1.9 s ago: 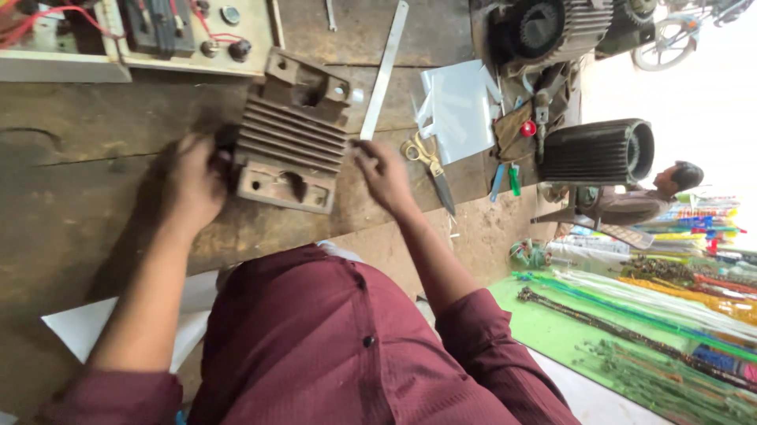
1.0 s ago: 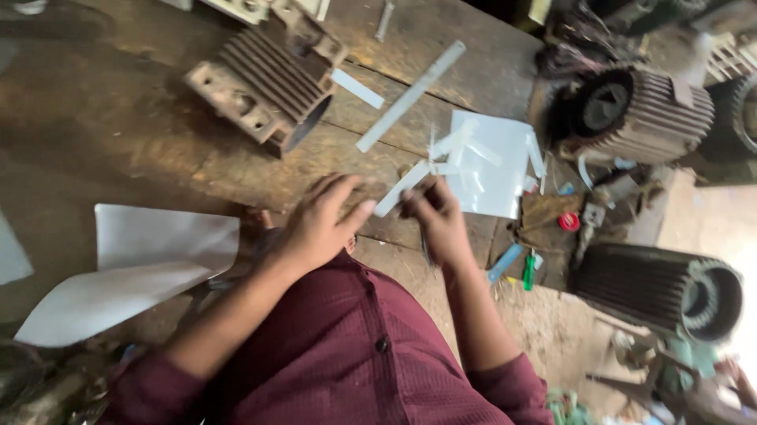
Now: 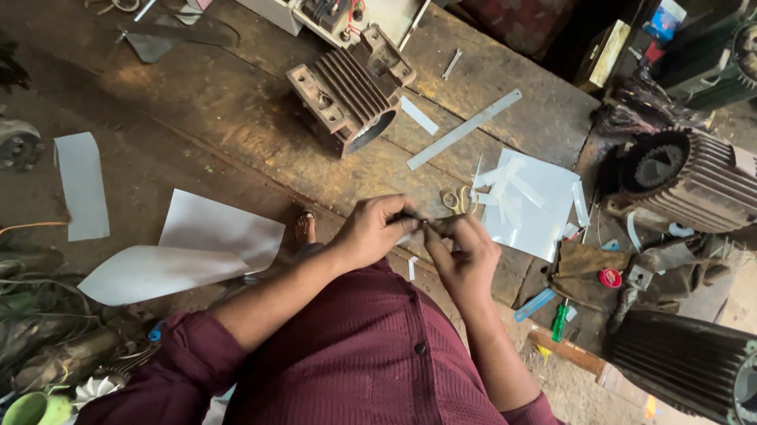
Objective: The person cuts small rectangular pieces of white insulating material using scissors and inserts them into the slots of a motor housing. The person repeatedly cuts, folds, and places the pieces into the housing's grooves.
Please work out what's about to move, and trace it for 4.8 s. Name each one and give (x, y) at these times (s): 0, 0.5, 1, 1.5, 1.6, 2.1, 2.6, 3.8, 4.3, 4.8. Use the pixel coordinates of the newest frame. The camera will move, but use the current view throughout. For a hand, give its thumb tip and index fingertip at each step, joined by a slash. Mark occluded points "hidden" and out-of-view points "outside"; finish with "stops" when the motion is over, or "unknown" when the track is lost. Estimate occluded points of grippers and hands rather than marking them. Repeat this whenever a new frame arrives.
gold-handled scissors: (459, 204) (459, 204) (459, 204) (459, 204) (459, 204) (459, 204) (459, 204) (434, 216) (432, 220) (440, 247)
white insulation strip: (414, 230) (414, 228) (406, 208) (370, 186) (380, 201) (373, 194) (393, 209) (410, 195) (410, 196) (412, 187)
left hand: (415, 224)/(415, 220) (419, 216)/(412, 205) (400, 207)/(405, 196) (365, 186)/(362, 162) (367, 205)/(373, 189) (376, 198)/(377, 190) (395, 205)/(398, 198) (412, 226)/(427, 212) (408, 231)/(422, 217) (420, 221)/(431, 224)
right hand: (430, 232)/(438, 232) (431, 231)/(432, 221) (413, 221)/(413, 213) (387, 204)/(394, 193) (395, 204)/(402, 193) (372, 201)/(377, 195) (404, 211)/(407, 209) (432, 210)/(439, 209) (430, 217)/(433, 212) (437, 215)/(425, 229)

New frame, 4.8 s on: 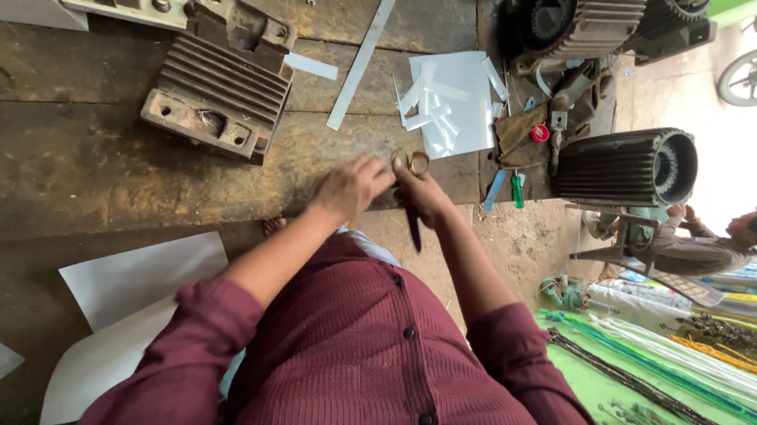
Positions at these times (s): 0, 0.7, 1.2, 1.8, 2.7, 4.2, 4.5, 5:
gold-handled scissors: (412, 189) (422, 184) (392, 165) (415, 144) (424, 147) stops
white insulation strip: (350, 142) (346, 127) (354, 155) (348, 155) (293, 139) (272, 134) hidden hidden
left hand: (380, 174)/(391, 172) (386, 145)/(382, 148) (365, 192)/(375, 168) (378, 181)/(387, 174) (267, 186)/(261, 175) (136, 82)/(157, 78) (140, 84)/(162, 79) (157, 95)/(147, 76)
right hand: (392, 160)/(386, 178) (405, 160)/(411, 162) (379, 167)/(385, 162) (400, 144)/(415, 136) (295, 144)/(294, 131) (276, 145)/(281, 134) (273, 143)/(278, 136) (292, 169)/(278, 144)

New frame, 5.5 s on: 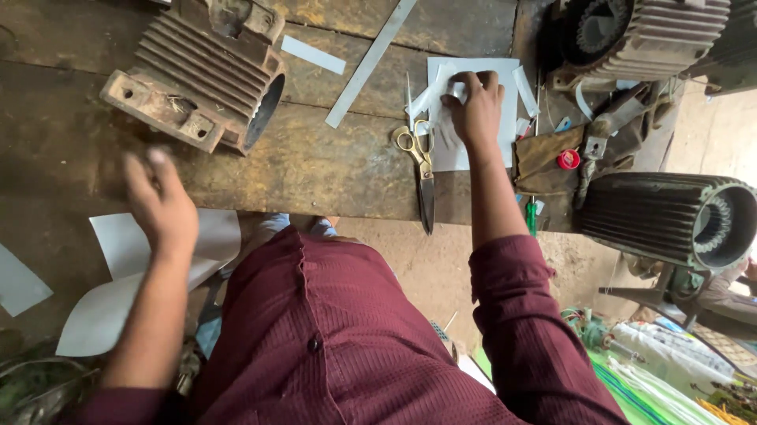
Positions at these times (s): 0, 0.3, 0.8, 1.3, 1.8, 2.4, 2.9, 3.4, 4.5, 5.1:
gold-handled scissors: (422, 168) (422, 168) (422, 168) (422, 168) (422, 168) (422, 168) (422, 168) (422, 168) (422, 168) (399, 173)
white insulation strip: (459, 91) (459, 98) (366, 158) (355, 221) (339, 208) (326, 219) (319, 197) (337, 215) (355, 228) (344, 164)
left hand: (154, 148)/(142, 150) (222, 197)/(224, 193) (361, 186)/(356, 168) (367, 207)/(363, 185) (332, 207)/(336, 198) (316, 215)/(314, 204) (317, 205)/(305, 175) (331, 211)/(335, 201) (363, 218)/(357, 208) (362, 197)/(370, 182)
right hand: (444, 95)/(457, 75) (440, 97)/(455, 84) (400, 169)/(402, 166) (380, 205)/(382, 198) (350, 223)/(356, 216) (341, 228)/(342, 216) (358, 206)/(361, 188) (343, 229)/(347, 217) (374, 227)/(379, 221) (394, 169)/(401, 159)

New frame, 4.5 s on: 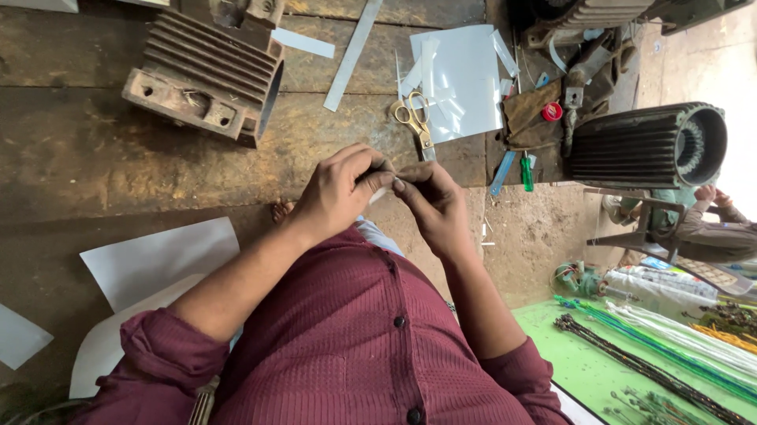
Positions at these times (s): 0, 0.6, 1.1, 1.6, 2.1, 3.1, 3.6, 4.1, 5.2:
gold-handled scissors: (420, 128) (407, 140) (395, 145) (398, 142) (405, 169) (386, 149) (388, 148) (402, 134) (434, 136)
white insulation strip: (383, 190) (350, 142) (353, 140) (352, 142) (375, 173) (354, 135) (355, 135) (355, 133) (311, 158)
left hand: (392, 177)/(383, 170) (373, 171)/(377, 156) (373, 177)/(378, 150) (374, 173)/(381, 161) (367, 203)/(371, 189) (364, 176)/(374, 157) (362, 174)/(376, 152) (370, 165)/(379, 156) (278, 167)/(266, 162)
right hand: (400, 187)/(403, 181) (401, 138)/(405, 127) (387, 143)/(394, 137) (391, 143)/(395, 137) (382, 166)/(389, 154) (385, 153)/(395, 147) (385, 151)/(389, 138) (397, 140)/(405, 129) (309, 170)/(305, 148)

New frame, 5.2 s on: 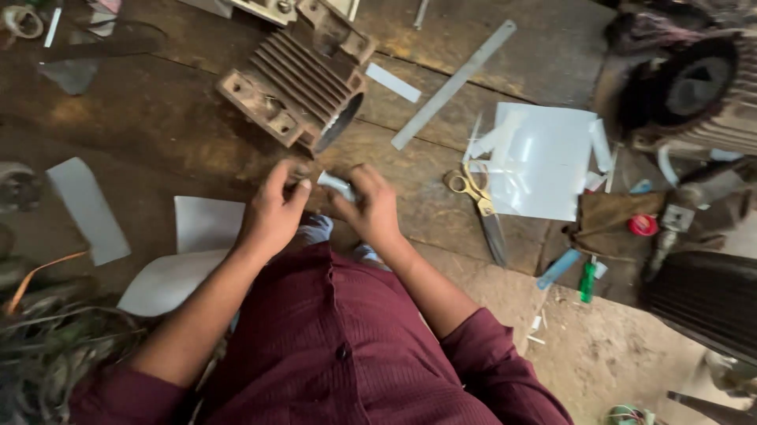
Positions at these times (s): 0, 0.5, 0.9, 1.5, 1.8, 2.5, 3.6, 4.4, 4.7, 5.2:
brown finned motor housing with mounting feet: (298, 78) (298, 78) (298, 78) (280, 88) (280, 89) (280, 92) (280, 89) (301, 89) (273, 87) (290, 86)
white insulation strip: (337, 185) (328, 142) (329, 130) (314, 143) (311, 139) (307, 142) hidden hidden hidden hidden
left hand: (306, 184)/(299, 175) (229, 195)/(225, 188) (225, 128)/(223, 121) (243, 75)/(244, 75) unknown
right hand: (331, 196)/(334, 174) (322, 142)/(324, 139) (322, 140)/(322, 137) (313, 151)/(335, 158) (312, 145)/(322, 145) (309, 144)/(315, 140) (304, 166)/(306, 135) (399, 205)/(399, 185) (459, 243)/(460, 226) (498, 175)/(515, 161)

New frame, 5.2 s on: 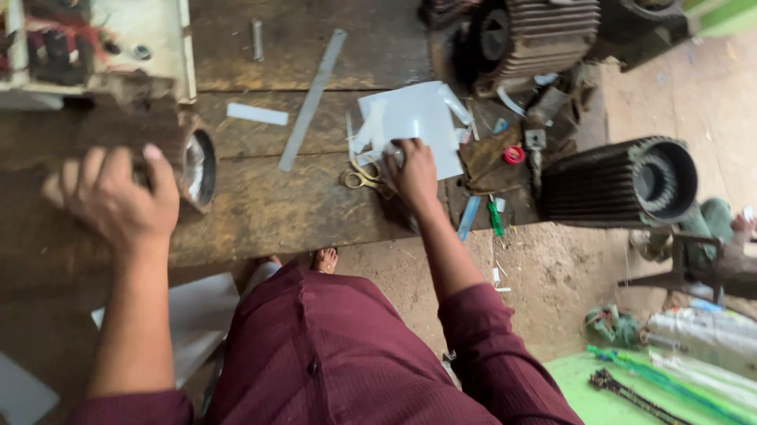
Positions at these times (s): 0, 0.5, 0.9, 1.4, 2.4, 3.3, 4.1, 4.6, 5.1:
brown finned motor housing with mounting feet: (148, 148) (156, 135) (134, 159) (144, 174) (163, 178) (167, 186) stops
white insulation strip: hidden (382, 133) (408, 131) (405, 185) (385, 233) (308, 239) (288, 253) (280, 246) (269, 268)
left hand: (148, 162)/(141, 182) (142, 136)/(138, 146) (55, 152)/(69, 174) (143, 193)/(146, 222) (236, 79)/(220, 100) (301, 238)/(300, 225) (288, 232)/(286, 223) (280, 255)/(276, 226) (277, 251)/(285, 237)
right hand: (386, 157)/(393, 141) (373, 145)/(370, 122) (410, 153)/(419, 140) (420, 202)/(417, 197) (409, 231)/(414, 219) (323, 256)/(320, 240) (305, 236)/(310, 229) (295, 249)/(298, 236) (290, 264)/(292, 250)

